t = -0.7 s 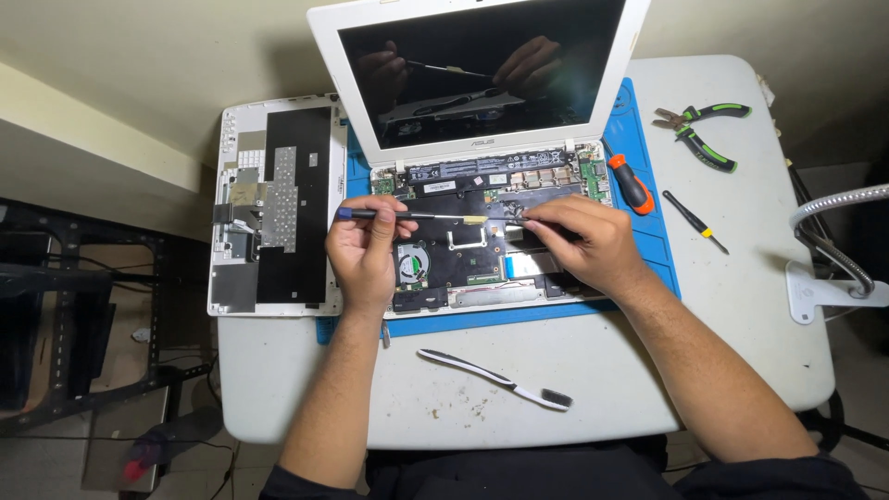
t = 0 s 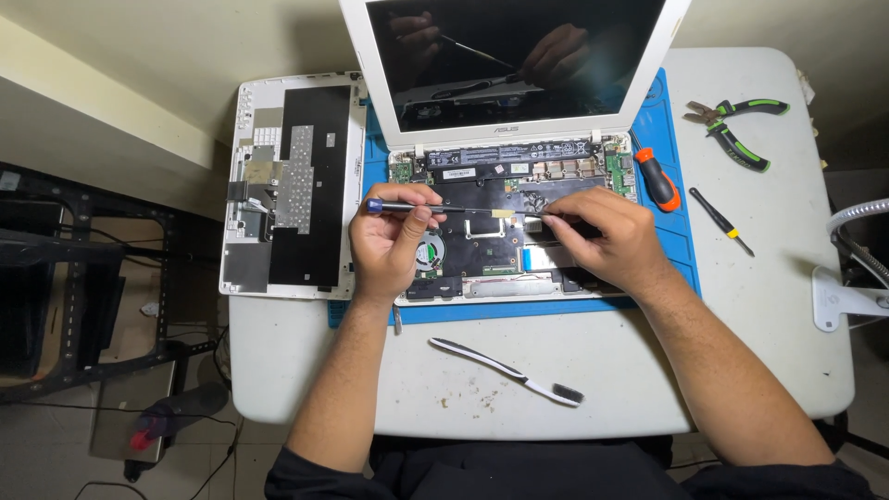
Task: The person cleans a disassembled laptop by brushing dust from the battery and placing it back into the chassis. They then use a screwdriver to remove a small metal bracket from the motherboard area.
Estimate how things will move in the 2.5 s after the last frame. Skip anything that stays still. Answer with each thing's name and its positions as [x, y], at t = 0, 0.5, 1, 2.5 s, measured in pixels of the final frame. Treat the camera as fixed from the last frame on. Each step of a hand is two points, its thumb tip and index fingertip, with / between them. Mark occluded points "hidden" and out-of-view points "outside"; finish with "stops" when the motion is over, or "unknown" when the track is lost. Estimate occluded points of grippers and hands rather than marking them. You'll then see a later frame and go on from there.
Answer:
blue-handled precision screwdriver with yellow tape: [451, 210] [455, 211] [377, 167] [453, 143]
left hand: [424, 204]/[418, 203] [428, 202]/[428, 205] [350, 151]/[352, 157] [444, 120]/[443, 122]
right hand: [547, 215]/[546, 214] [539, 217]/[541, 206] [556, 212]/[550, 207] [569, 224]/[548, 207]

